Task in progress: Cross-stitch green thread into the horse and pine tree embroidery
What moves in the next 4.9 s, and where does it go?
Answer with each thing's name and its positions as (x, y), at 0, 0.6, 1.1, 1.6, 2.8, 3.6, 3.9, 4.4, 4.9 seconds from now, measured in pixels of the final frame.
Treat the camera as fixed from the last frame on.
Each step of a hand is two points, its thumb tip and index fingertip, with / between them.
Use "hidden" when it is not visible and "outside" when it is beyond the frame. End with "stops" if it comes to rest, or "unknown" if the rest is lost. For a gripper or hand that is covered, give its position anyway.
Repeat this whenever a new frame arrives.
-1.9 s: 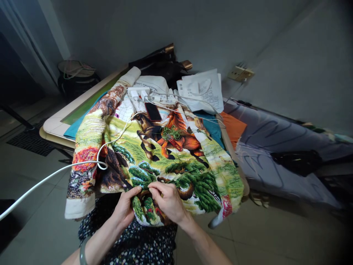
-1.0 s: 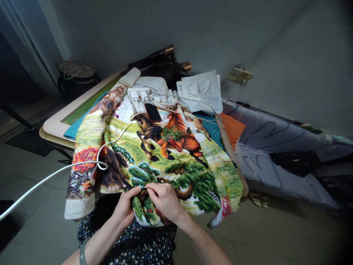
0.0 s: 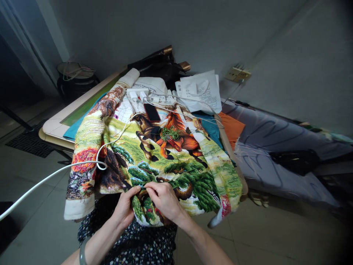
needle with green thread: (144, 188) (143, 188) (144, 188) (144, 188) (144, 188) (143, 188) (139, 186) (168, 191) (200, 196)
right hand: (148, 187)/(141, 188) (147, 187)/(143, 189) (147, 187)/(142, 189) (147, 187)/(142, 190) (148, 186)/(143, 188) (150, 186)/(142, 187) (142, 192)/(138, 197) unknown

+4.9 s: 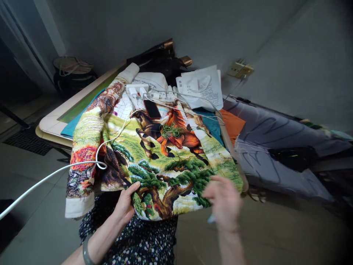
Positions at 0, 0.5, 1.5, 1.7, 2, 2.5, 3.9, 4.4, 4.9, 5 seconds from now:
needle with green thread: (202, 194) (145, 186) stops
right hand: (188, 181)/(181, 179) (150, 185)/(142, 186) (148, 184)/(143, 185) (149, 182)/(143, 184) (148, 181)/(143, 184) (149, 183)/(142, 184) (147, 188)/(143, 191) stops

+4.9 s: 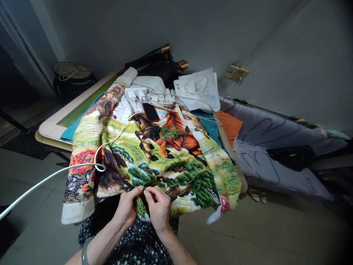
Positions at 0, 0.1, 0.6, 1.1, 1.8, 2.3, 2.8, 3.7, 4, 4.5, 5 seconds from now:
needle with green thread: (144, 189) (144, 189) (144, 189) (144, 189) (144, 189) (143, 188) (146, 181) (147, 189) (147, 191) (144, 189) (145, 188)
right hand: (147, 190)/(144, 192) (147, 190)/(143, 193) (148, 189)/(143, 193) (148, 189)/(143, 193) (146, 190)/(142, 194) (147, 190)/(142, 191) (148, 182)/(143, 183) unknown

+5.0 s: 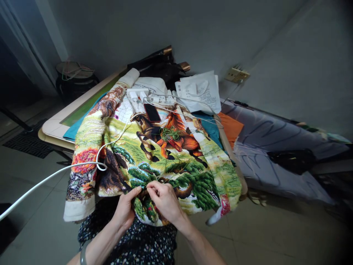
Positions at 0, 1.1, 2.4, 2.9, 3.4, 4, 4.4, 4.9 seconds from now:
needle with green thread: (146, 188) (144, 189) hidden (172, 179) (144, 189) stops

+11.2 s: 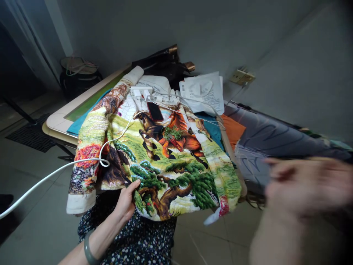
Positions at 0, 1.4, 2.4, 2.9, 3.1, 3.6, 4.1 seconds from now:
needle with green thread: (265, 163) (145, 185) (145, 183) (182, 196) (173, 191) (156, 184) (144, 186)
right hand: (249, 159)/(245, 167) (148, 186)/(142, 186) (150, 183)/(143, 183) (181, 187)/(174, 194) unknown

